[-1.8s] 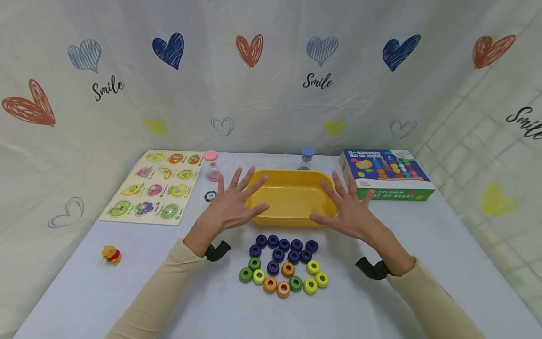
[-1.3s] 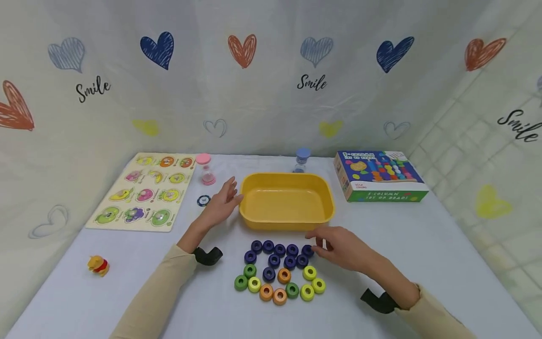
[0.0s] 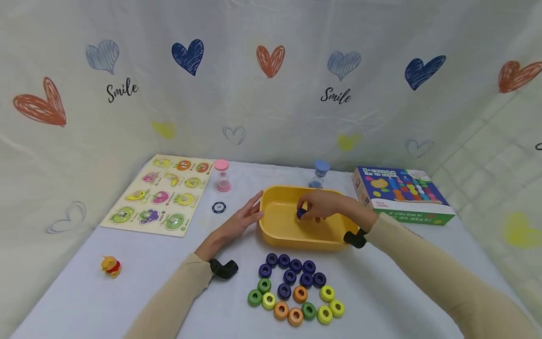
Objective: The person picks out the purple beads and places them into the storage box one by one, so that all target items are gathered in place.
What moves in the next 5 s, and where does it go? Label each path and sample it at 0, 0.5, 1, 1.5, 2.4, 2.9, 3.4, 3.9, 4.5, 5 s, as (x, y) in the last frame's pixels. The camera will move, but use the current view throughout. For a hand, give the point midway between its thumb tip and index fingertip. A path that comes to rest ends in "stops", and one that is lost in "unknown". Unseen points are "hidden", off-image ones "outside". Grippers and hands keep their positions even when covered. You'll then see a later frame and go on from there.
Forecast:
purple bead: (301, 213) (274, 204) stops
purple bead: (319, 280) (319, 280) (319, 280) (319, 280) (337, 273) (351, 279) (354, 243) (314, 213) (288, 205) (281, 203)
right hand: (308, 216) (284, 207) (288, 206) (309, 261) (343, 276) (359, 280) (362, 247) (321, 216) (297, 209) (290, 207)

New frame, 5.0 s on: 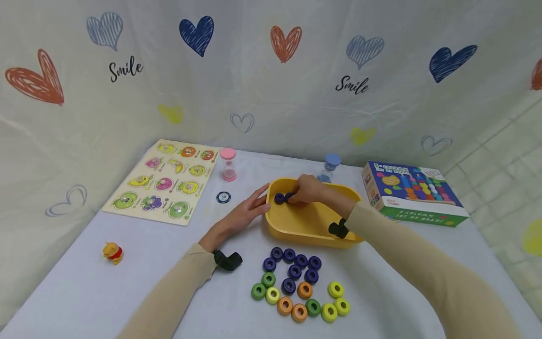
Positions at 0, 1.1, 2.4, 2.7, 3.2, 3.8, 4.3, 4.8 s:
purple bead: (314, 263) (314, 264) (360, 274) (377, 258) (350, 212) (311, 198) (302, 200) (302, 199)
right hand: (298, 201) (318, 260) (370, 277) (385, 261) (358, 217) (319, 203) (313, 204) (314, 197)

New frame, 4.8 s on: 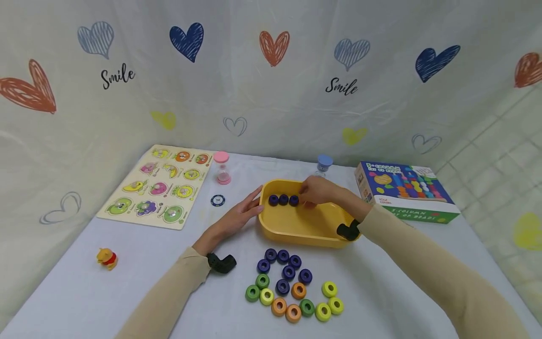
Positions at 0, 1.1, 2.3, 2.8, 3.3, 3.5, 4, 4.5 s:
purple bead: (305, 276) (306, 275) (349, 257) (316, 214) (292, 214) (282, 212) (271, 207) (273, 207)
right hand: (307, 198) (314, 279) (356, 260) (322, 218) (299, 217) (291, 215) (282, 211) (285, 211)

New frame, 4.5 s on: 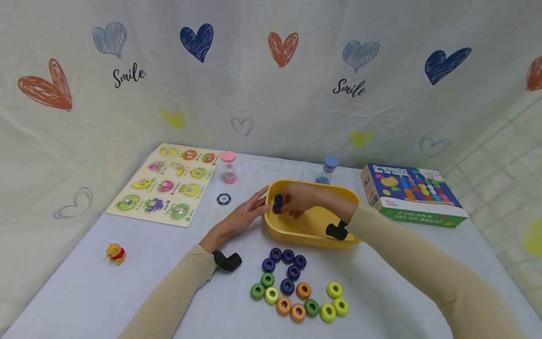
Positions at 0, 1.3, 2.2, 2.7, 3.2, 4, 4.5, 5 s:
purple bead: (300, 262) (307, 266) (341, 269) (328, 223) (301, 204) (290, 208) stops
right hand: (290, 212) (316, 270) (350, 271) (336, 227) (310, 209) (300, 211) (300, 214) (299, 268)

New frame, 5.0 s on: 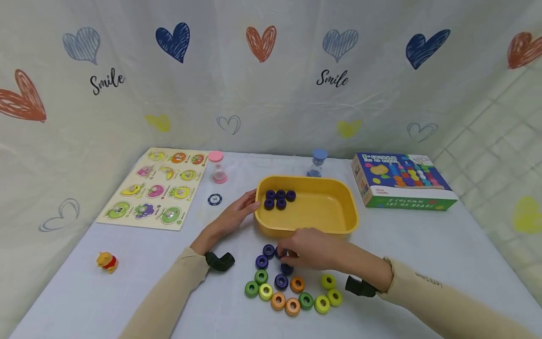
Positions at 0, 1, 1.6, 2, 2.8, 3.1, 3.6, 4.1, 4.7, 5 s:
purple bead: (286, 268) (321, 261) (341, 263) (336, 233) (294, 201) stops
right hand: (288, 263) (325, 264) (347, 266) (341, 236) (302, 205) (297, 208) (300, 207) (296, 209) (285, 259) (286, 258)

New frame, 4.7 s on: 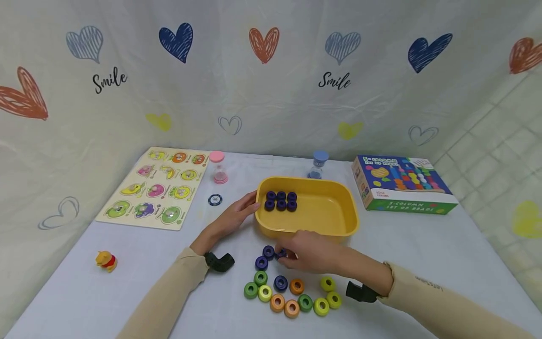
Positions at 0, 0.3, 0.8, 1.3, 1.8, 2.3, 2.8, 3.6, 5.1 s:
purple bead: (280, 253) (281, 254) (293, 260) (298, 263) (303, 246) (295, 212) (274, 205) (267, 214) (267, 213)
right hand: (285, 261) (286, 260) (298, 264) (305, 268) (309, 250) (302, 214) (285, 207) (277, 216) (273, 257)

